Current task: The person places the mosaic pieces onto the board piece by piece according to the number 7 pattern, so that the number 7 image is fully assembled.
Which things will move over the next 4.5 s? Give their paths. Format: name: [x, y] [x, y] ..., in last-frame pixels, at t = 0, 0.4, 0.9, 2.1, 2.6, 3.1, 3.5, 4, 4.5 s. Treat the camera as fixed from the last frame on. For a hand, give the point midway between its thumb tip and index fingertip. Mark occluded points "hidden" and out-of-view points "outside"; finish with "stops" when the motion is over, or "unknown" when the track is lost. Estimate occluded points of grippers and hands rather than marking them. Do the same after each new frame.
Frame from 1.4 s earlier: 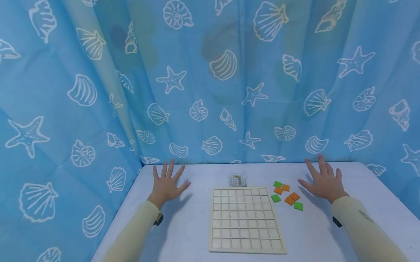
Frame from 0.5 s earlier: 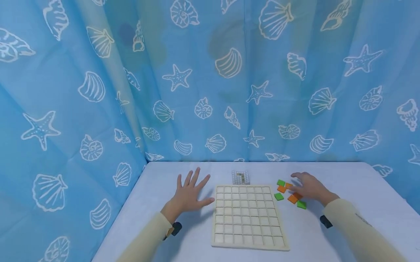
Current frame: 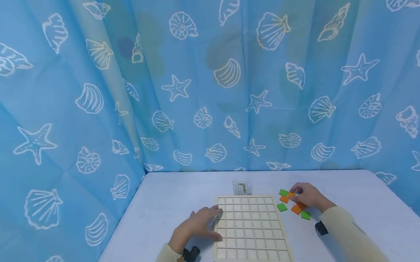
orange square tile: [291, 195] [292, 195] [290, 184] [237, 206] stops
right hand: [290, 193] [291, 193] [290, 184] [240, 202] [240, 204] [240, 203] [239, 205] [238, 204] [250, 188]

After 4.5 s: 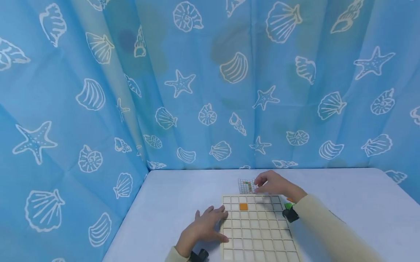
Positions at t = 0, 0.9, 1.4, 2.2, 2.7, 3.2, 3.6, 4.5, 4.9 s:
green square tile: [290, 191] [290, 191] [289, 190] [292, 187] [291, 187] [291, 187] [291, 187] [267, 187] [251, 202]
right hand: [256, 186] [288, 183] stops

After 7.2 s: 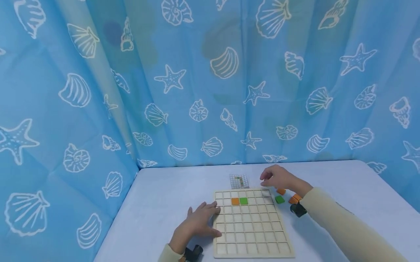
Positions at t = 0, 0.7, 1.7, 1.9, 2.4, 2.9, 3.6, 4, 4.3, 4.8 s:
orange square tile: [281, 191] [281, 191] [280, 190] [280, 189] [281, 187] [278, 178] [252, 197] [251, 201] stops
right hand: [261, 181] [282, 184] [279, 187] [280, 188] [280, 186] [276, 176] [254, 193] [251, 198] stops

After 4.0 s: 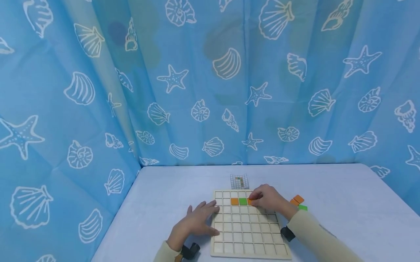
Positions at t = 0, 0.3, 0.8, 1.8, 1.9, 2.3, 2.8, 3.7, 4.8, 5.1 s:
green square tile: [280, 201] [280, 201] [280, 201] [280, 201] [280, 201] [280, 201] [279, 199] [280, 195] [279, 191] [278, 182]
right hand: [251, 199] [251, 199] [251, 199] [263, 181] [268, 180] [275, 188] [274, 197] [276, 194] [277, 192] [275, 183]

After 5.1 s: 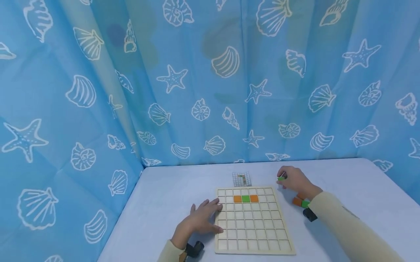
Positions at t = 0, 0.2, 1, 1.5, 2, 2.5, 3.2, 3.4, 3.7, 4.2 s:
green square tile: [280, 178] [274, 184] [254, 204] stops
right hand: [278, 179] [272, 181] [256, 202] [255, 202] [255, 203] [255, 203] [264, 195] [271, 191] [283, 191] [295, 196]

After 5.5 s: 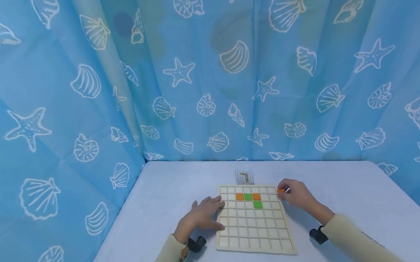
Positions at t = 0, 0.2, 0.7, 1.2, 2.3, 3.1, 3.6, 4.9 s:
orange square tile: [281, 191] [269, 196] [264, 202] [258, 211] stops
green square tile: [310, 206] [310, 206] [310, 206] [310, 206] [310, 206] [310, 206] [311, 206] [302, 195]
right hand: [279, 190] [269, 194] [263, 198] [259, 205] [262, 203] [299, 198] [305, 203] [300, 194]

